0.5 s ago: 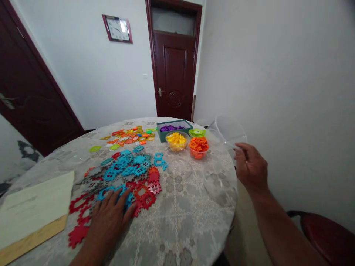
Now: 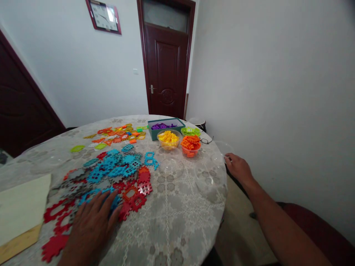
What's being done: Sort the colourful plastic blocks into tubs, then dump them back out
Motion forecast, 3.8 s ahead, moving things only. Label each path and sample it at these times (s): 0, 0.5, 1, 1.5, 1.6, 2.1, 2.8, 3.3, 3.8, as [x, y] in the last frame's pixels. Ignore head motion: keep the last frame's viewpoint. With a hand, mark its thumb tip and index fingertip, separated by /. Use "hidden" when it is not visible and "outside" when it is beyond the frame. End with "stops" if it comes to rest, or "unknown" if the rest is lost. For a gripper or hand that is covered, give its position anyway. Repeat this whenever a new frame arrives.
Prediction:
clear tub for orange blocks: [191, 147] [191, 147] [190, 148] [192, 149] [194, 149] [193, 141] [82, 205] [102, 174] [143, 155]
left hand: [117, 209]/[118, 196] [120, 210]/[120, 200] [118, 211]/[121, 202] [118, 211]/[120, 205] [117, 211]/[120, 205] [109, 208]/[109, 210] [27, 226]/[56, 206] [52, 215]/[70, 200] [102, 203]/[98, 191]
right hand: [226, 158]/[225, 157] [214, 153]/[210, 149] [197, 154]/[195, 154] [199, 153]/[200, 155] [201, 153]/[202, 155] [202, 150]/[204, 148] [106, 193]/[109, 194] [121, 179]/[118, 179] [155, 166]/[155, 166]

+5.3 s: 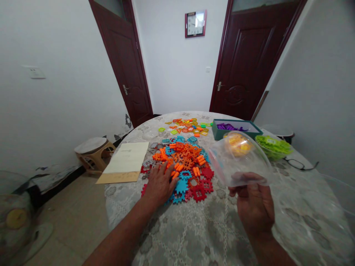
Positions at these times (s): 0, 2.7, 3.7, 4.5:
clear tub for orange blocks: [239, 160] [292, 155] [274, 173] [274, 173]
left hand: [176, 177]/[175, 166] [174, 170]/[172, 163] [174, 169]/[173, 163] [172, 168]/[171, 165]
right hand: [249, 182]/[243, 177] [308, 170]/[303, 165] [274, 162]/[269, 160] [249, 149]/[248, 150]

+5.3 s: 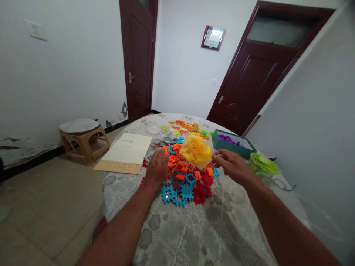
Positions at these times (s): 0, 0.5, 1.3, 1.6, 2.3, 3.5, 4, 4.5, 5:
clear tub for yellow blocks: [196, 151] [181, 154] [240, 153] [244, 155] [250, 154] [249, 148] [235, 157] stops
left hand: [167, 159]/[169, 152] [161, 155]/[165, 148] [184, 173]/[182, 159] [187, 166]/[184, 154] [187, 157]/[181, 147] [194, 172]/[193, 163] [193, 175]/[197, 170] [192, 174]/[194, 169] [192, 174]/[194, 169]
right hand: [213, 157]/[212, 160] [195, 163]/[191, 166] [246, 175]/[239, 173] [250, 178]/[243, 175] [256, 178]/[249, 175] [253, 155]/[251, 154] [243, 161]/[242, 163] [259, 164]/[255, 158] [273, 175]/[270, 171]

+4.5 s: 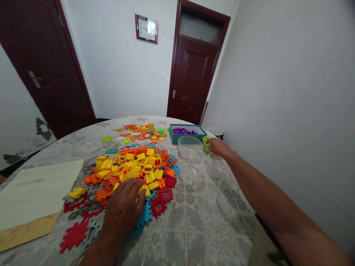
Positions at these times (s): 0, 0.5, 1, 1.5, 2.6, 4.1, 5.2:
clear tub for green blocks: [209, 144] [212, 145] [212, 146] [216, 135] [117, 171] [219, 138] [212, 145]
left hand: [144, 191]/[145, 183] [143, 191]/[144, 184] [141, 191]/[143, 185] [137, 192]/[134, 188] [66, 186]/[89, 173] [145, 168]/[138, 157] [130, 176]/[132, 165]
right hand: [209, 147]/[206, 143] [221, 152]/[219, 149] [218, 151]/[218, 153] [223, 141]/[224, 142] [142, 175]/[139, 178] [229, 144]/[228, 144] [220, 151]/[219, 148]

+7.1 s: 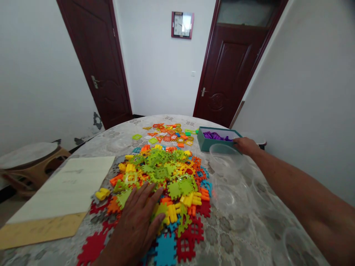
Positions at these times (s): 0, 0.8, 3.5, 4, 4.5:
teal cardboard shoebox: [220, 140] [229, 123] hidden [174, 162] [180, 151]
left hand: [159, 214]/[164, 190] [150, 208]/[153, 191] [133, 212]/[133, 189] [146, 208]/[141, 187] [145, 210]/[131, 191]
right hand: [235, 145]/[234, 145] [241, 130]/[242, 130] unknown

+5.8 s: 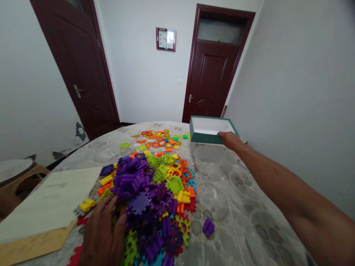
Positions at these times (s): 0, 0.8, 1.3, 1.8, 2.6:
teal cardboard shoebox: [213, 130] [205, 143] stops
right hand: [223, 139]/[218, 137] [217, 149]/[212, 149] [218, 148]/[212, 147] [219, 148]/[214, 147] [214, 150]/[217, 150]

